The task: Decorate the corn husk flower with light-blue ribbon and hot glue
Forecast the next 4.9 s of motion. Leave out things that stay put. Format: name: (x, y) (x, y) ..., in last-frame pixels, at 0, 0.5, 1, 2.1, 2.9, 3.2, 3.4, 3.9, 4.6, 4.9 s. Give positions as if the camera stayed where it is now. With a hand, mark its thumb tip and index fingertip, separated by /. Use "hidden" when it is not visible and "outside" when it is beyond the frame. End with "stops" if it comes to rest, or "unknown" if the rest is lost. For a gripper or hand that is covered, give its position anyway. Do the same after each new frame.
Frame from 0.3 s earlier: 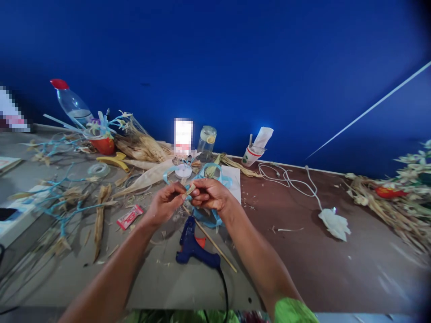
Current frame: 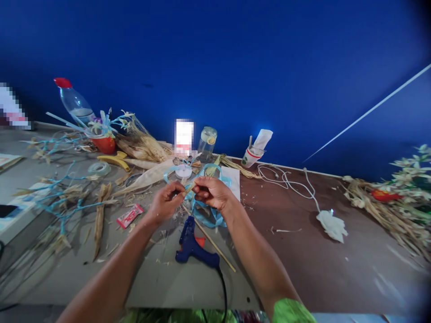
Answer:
small corn husk flower: (189, 188) (182, 183) (172, 179) (176, 182) (176, 183) (178, 183) (180, 184) stops
black-handled scissors: (209, 199) (209, 199) (209, 199) (209, 199) (209, 199) (219, 189) (219, 189) (222, 195) (213, 198) (211, 198)
left hand: (186, 194)/(185, 196) (181, 188)/(179, 189) (173, 185)/(173, 186) (175, 187)/(175, 186) (176, 186)/(175, 187) (177, 187)/(177, 188) (179, 188)/(178, 191) (179, 191)/(181, 192) stops
right hand: (194, 181)/(198, 185) (203, 176)/(202, 177) (207, 207)/(204, 209) (210, 211)/(207, 208) (219, 194)/(215, 193) (226, 189)/(224, 186) (225, 192)/(223, 184) (227, 196)/(224, 182) (220, 203)/(212, 191) (217, 204)/(208, 196)

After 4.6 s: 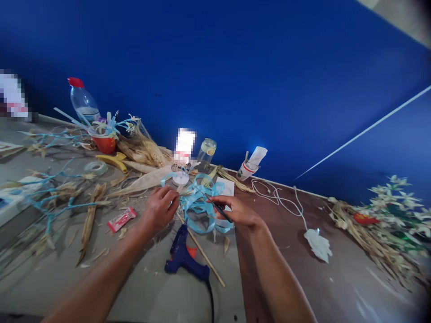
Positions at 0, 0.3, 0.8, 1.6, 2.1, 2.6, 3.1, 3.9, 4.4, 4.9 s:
black-handled scissors: (215, 205) (213, 207) (212, 208) (210, 209) (209, 209) (213, 207) (200, 203) (187, 204) (192, 205) (214, 210)
left hand: (177, 198)/(179, 199) (175, 199)/(180, 199) (175, 199)/(180, 198) (176, 198)/(181, 200) (175, 199)/(181, 200) (176, 199)/(180, 201) (167, 193)/(170, 198) (172, 197)/(173, 201) (173, 196)/(174, 202) (170, 194)/(177, 194)
right hand: (215, 213)/(208, 200) (212, 213)/(204, 205) (210, 216)/(202, 208) (209, 218)/(202, 209) (211, 216)/(203, 207) (211, 212)/(205, 205) (194, 211)/(192, 204) (182, 213)/(182, 204) (188, 208)/(186, 202) (221, 222)/(211, 217)

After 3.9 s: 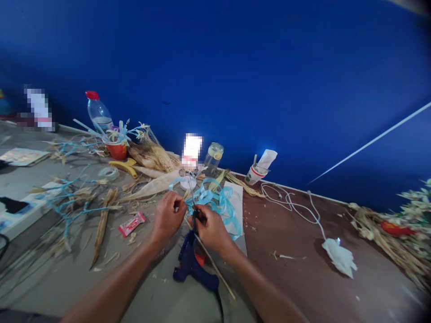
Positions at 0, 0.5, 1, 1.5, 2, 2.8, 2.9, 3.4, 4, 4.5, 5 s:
black-handled scissors: (195, 210) (200, 211) (223, 216) (223, 221) (224, 221) (229, 221) (231, 217) (216, 211) (223, 209) stops
left hand: (180, 202)/(182, 207) (181, 201)/(182, 207) (178, 200)/(185, 199) (181, 202)/(188, 204) (182, 202)/(189, 205) (182, 202)/(188, 203) (180, 200)/(185, 201) (181, 196)/(179, 200) (182, 199)/(182, 202) (186, 199)/(184, 202) (180, 196)/(178, 198)
right hand: (190, 219)/(190, 209) (196, 213)/(194, 207) (230, 229)/(219, 223) (234, 233)/(220, 227) (233, 232)/(220, 228) (235, 233)/(224, 225) (234, 228)/(226, 218) (222, 214)/(219, 204) (188, 191)/(190, 194) (191, 194)/(192, 196) (196, 218)/(192, 222)

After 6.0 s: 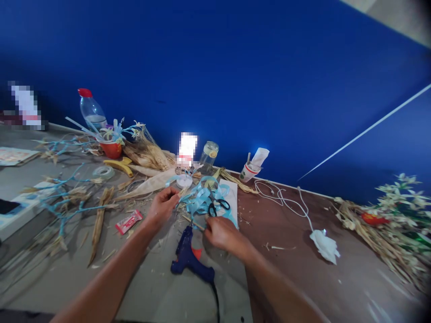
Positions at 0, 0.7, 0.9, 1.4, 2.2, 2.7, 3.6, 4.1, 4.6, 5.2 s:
small corn husk flower: (182, 192) (184, 192) (184, 192) (184, 191) (183, 194) (188, 198) (195, 198) (188, 193) (176, 191) (189, 196)
thin wooden stick: (199, 227) (221, 226) (241, 222) (228, 183) hidden hidden hidden hidden hidden hidden
left hand: (181, 196)/(179, 198) (182, 197)/(181, 199) (181, 197)/(181, 200) (183, 196)/(181, 200) (179, 198)/(181, 202) (184, 201)/(186, 205) (184, 204)/(186, 207) (180, 199)/(182, 203) (175, 198)/(176, 200) (182, 201)/(184, 206)
right hand: (210, 230)/(210, 232) (228, 226)/(226, 227) (233, 209)/(232, 210) (230, 185)/(226, 182) (185, 196)/(187, 208) (191, 192)/(187, 207) (204, 188)/(207, 203) (193, 190)/(193, 205) (212, 181)/(214, 201) (192, 190)/(192, 207)

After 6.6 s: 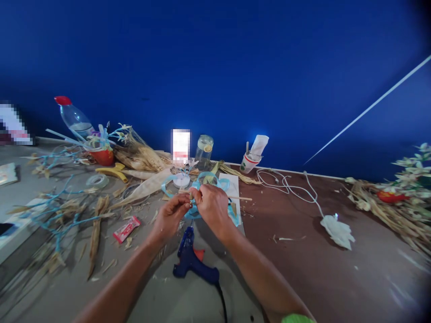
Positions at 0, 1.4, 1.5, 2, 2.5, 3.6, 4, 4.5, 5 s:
small corn husk flower: (191, 195) (188, 196) (187, 198) (187, 195) (188, 194) (187, 198) (169, 194) (175, 205) (175, 200)
left hand: (191, 203)/(190, 205) (182, 204)/(187, 206) (182, 205)/(187, 206) (183, 204)/(186, 204) (185, 202)/(186, 203) (186, 201)/(186, 204) (167, 192)/(166, 190) (172, 214)/(171, 215) (173, 206)/(173, 208)
right hand: (191, 190)/(199, 198) (195, 189)/(201, 193) (204, 184)/(211, 188) (200, 185)/(199, 185) (193, 188)/(193, 193) (187, 197)/(188, 200) (207, 182)/(208, 184) (207, 183)/(206, 186) (204, 185)/(204, 189)

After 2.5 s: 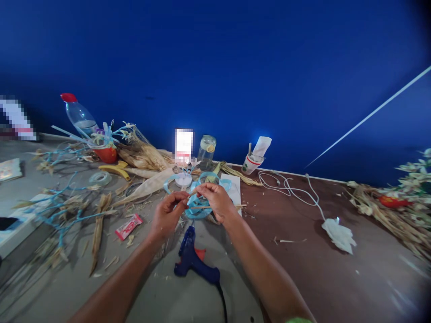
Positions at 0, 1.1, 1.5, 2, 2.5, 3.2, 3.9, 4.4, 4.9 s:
small corn husk flower: (191, 194) (189, 198) (172, 193) (177, 204) (177, 199) (192, 199) stops
left hand: (188, 201)/(188, 203) (188, 200)/(188, 203) (170, 190)/(169, 189) (174, 213)/(173, 214) (176, 205)/(175, 207) (191, 207)/(193, 199) (192, 208)/(193, 203) stops
right hand: (196, 188)/(196, 193) (190, 197)/(191, 199) (210, 182)/(210, 184) (210, 183)/(209, 185) (207, 185)/(207, 188) (196, 194)/(199, 197) stops

